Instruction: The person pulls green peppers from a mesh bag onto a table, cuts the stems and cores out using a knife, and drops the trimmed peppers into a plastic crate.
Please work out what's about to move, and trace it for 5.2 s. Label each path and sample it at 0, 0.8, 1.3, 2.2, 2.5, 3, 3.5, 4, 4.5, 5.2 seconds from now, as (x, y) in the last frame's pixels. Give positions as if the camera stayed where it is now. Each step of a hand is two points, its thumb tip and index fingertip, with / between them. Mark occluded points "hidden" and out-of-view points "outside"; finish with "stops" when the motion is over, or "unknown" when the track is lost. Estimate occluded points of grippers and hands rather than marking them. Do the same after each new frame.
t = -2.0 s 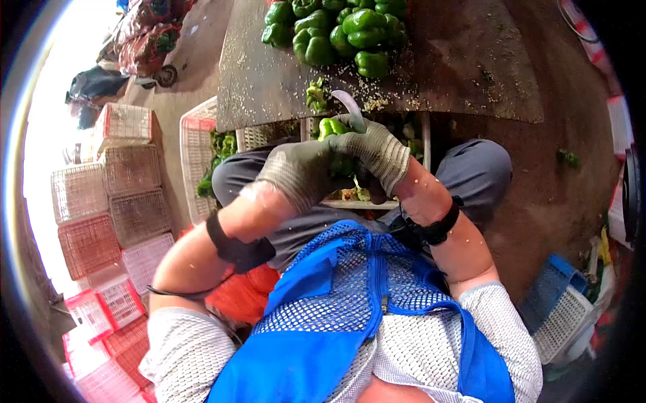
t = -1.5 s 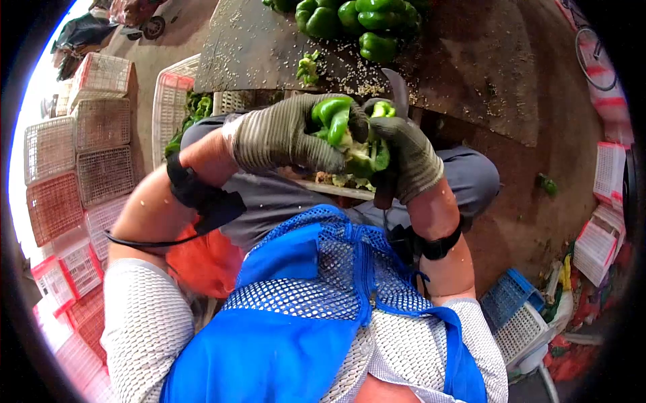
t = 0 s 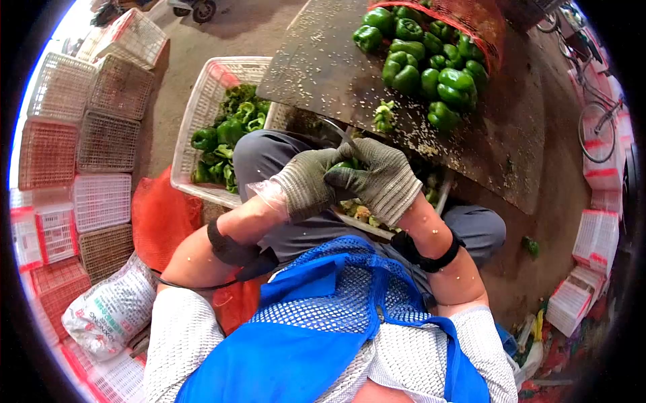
curved knife: (343, 136) (476, 192) (301, 199) (458, 159) (458, 155) (514, 147) (455, 150) (386, 152) hidden hidden
green bell pepper: (401, 73) (401, 73) (401, 73) (403, 63) (387, 50) (472, 148) (440, 133) (482, 70) (442, 169) (459, 152)
left hand: (355, 192)/(366, 164) (405, 174)/(409, 178) (290, 187)/(306, 177) (411, 75)/(380, 47) (386, 45)/(384, 41) (472, 145)/(452, 108) (437, 176)/(449, 94) (471, 49)/(439, 19) (431, 116)/(450, 147) (443, 105)/(447, 115)
right hand: (330, 181)/(337, 164) (443, 195)/(436, 197) (313, 216)/(318, 189) (438, 159)/(434, 155) (443, 155)/(437, 149) (501, 143)/(487, 124) (437, 170)/(445, 140) (383, 172)/(377, 150) (422, 203)/(467, 152) (442, 176)/(479, 140)

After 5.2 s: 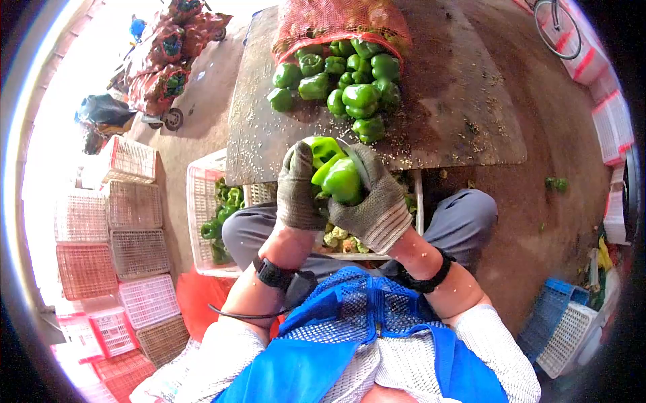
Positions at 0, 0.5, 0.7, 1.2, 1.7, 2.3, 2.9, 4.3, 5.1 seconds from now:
curved knife: hidden (422, 145) (388, 152) (309, 170) (327, 175) (362, 206) hidden (409, 123) (423, 120)
green bell pepper: (334, 171) (337, 194) (279, 209) (236, 216) (302, 201) (334, 240) (374, 218) hidden hidden
green bell pepper: (360, 100) (360, 100) (360, 100) (360, 100) (360, 100) (360, 100) (360, 100) (360, 100) (370, 80)
left hand: (297, 145)/(323, 142) (246, 162)/(283, 154) (177, 197)/(203, 190) (274, 245)/(268, 197) (328, 246)/(336, 205) (334, 288)/(360, 266) (345, 217)/(333, 181) (401, 210)/(399, 211) (382, 93)/(372, 62)
right hand: (334, 197)/(352, 147) (379, 190)/(391, 144) (373, 189)/(372, 152) (291, 221)/(293, 166) (316, 227)/(323, 172) (337, 262)/(332, 197) (393, 209)/(382, 192) (389, 141)/(382, 137) (415, 134)/(407, 132)

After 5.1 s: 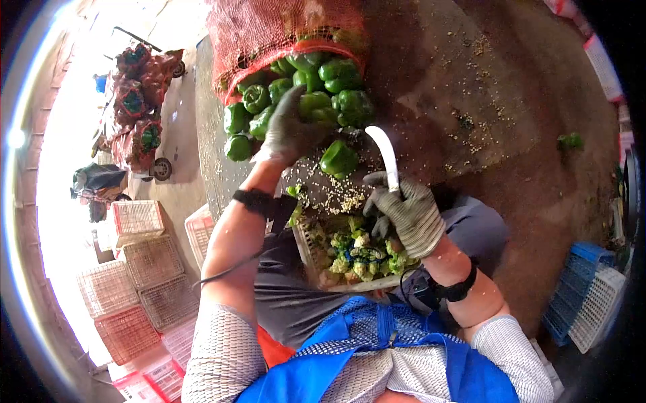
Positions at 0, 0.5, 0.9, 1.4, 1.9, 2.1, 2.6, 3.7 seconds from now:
curved knife: (389, 161) (339, 223) (295, 271) (252, 287) (324, 259) (340, 257) (326, 290) hidden
green bell pepper: (317, 109) (298, 234) (241, 268) (225, 275) (227, 234) (286, 265) (298, 312) (237, 268)
left hand: (333, 127)/(311, 87) (254, 273)/(284, 200) (283, 306)/(200, 264) (256, 313)/(180, 272) (178, 246)/(214, 221) (234, 258)/(279, 243) (296, 374)/(263, 295) (203, 267)/(223, 254)
right hand: (378, 190)/(371, 182) (337, 259)/(330, 243) (300, 306)/(293, 292) (250, 317)/(249, 305) (328, 282)/(322, 277) (322, 296)/(326, 261) (303, 341)/(302, 287) (365, 285)/(360, 248)

